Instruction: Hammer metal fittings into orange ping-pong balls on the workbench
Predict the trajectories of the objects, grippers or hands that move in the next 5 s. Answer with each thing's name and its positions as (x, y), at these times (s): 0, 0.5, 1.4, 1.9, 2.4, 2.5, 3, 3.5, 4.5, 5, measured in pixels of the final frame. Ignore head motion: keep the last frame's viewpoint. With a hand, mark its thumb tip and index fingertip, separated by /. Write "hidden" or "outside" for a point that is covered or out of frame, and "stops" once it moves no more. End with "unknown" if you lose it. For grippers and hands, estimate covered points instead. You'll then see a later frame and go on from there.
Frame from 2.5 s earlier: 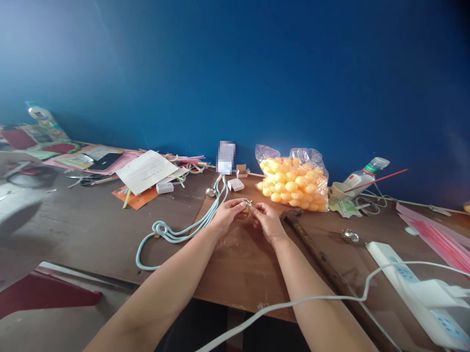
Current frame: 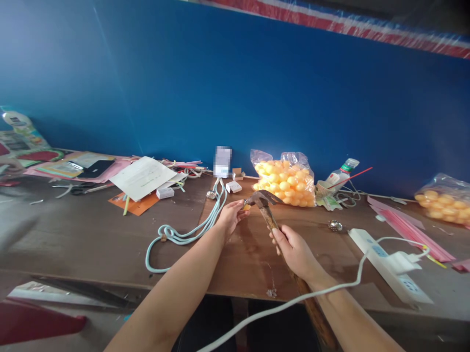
claw hammer with wooden handle: (286, 249) (287, 250) (312, 243) (313, 247) (315, 251) stops
right hand: (273, 228)/(271, 236) (273, 230)/(270, 235) (298, 230)/(299, 224) (250, 199)/(249, 200) (252, 198)/(254, 200) (251, 203)/(253, 205) stops

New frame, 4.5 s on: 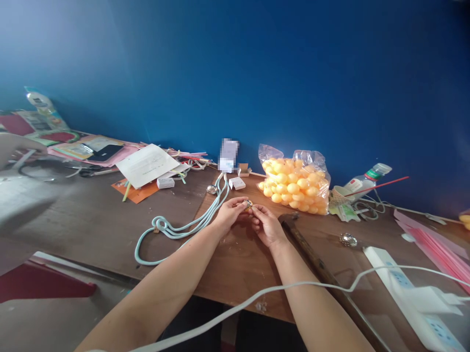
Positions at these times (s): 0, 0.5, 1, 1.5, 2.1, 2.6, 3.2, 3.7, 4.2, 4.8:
right hand: (253, 208)/(254, 208) (253, 208)/(253, 208) (252, 208)/(254, 209) (252, 208)/(254, 209) (250, 209)/(253, 210) (249, 209)/(253, 211) (253, 205)/(254, 209) (252, 206)/(254, 210) (252, 206)/(254, 210) (262, 203)/(262, 207)

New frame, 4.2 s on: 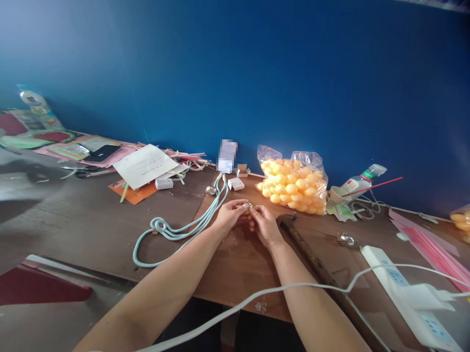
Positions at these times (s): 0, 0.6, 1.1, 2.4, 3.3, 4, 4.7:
claw hammer with wooden handle: (319, 267) (319, 267) (320, 263) (280, 263) (316, 266) (322, 267) (322, 267)
orange ping-pong ball with metal fitting: (249, 207) (248, 204) (247, 202) (245, 208) (237, 201) (238, 201) (243, 203)
left hand: (250, 204)/(249, 202) (246, 201)/(248, 197) (243, 200)/(246, 198) (246, 202)/(245, 202) (238, 195)/(236, 194) (239, 197)/(237, 194) (242, 199)/(241, 197)
right hand: (251, 207)/(253, 211) (261, 204)/(261, 207) (290, 234)/(296, 227) (265, 228)/(263, 234) (301, 244)/(301, 237) (252, 206)/(250, 205) (252, 204)/(254, 206)

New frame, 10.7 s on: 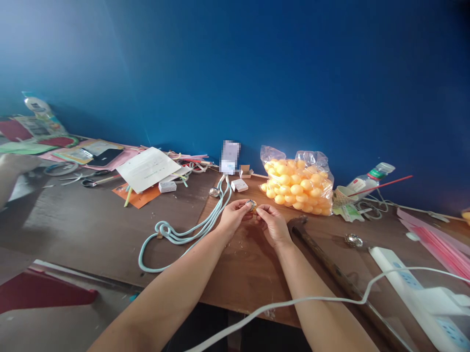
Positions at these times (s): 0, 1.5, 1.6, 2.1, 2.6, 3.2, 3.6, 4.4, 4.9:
claw hammer with wooden handle: (330, 271) (330, 271) (330, 271) (330, 271) (330, 271) (330, 271) (330, 271) (316, 263) (296, 263)
right hand: (258, 209)/(259, 210) (257, 209)/(258, 211) (257, 209)/(258, 211) (257, 209)/(257, 211) (261, 205)/(260, 208) (256, 208)/(259, 210) (277, 199)/(277, 201) (297, 245)/(300, 252) (274, 239)/(279, 251)

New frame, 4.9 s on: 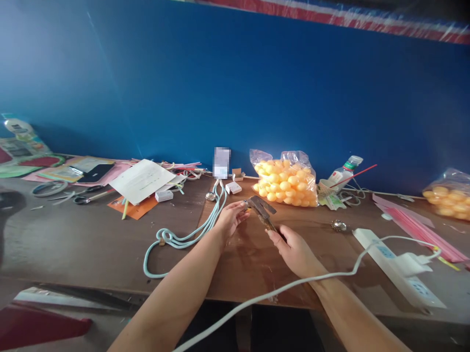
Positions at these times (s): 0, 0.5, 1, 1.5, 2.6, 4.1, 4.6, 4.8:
claw hammer with wooden handle: (289, 246) (290, 248) (308, 246) (318, 250) stops
orange ping-pong ball with metal fitting: (246, 205) (247, 205) (236, 202) (236, 202) (242, 202) (245, 204) stops
left hand: (245, 203)/(245, 203) (246, 203)/(246, 203) (236, 197)/(235, 199) (238, 198)/(237, 199) (238, 198)/(239, 200) (242, 200)/(244, 202) (246, 203)/(247, 203) (246, 203)/(247, 204)
right hand: (269, 230)/(274, 241) (270, 230)/(271, 239) (291, 234)/(294, 234) (280, 216)/(278, 212) (251, 206)/(251, 208) stops

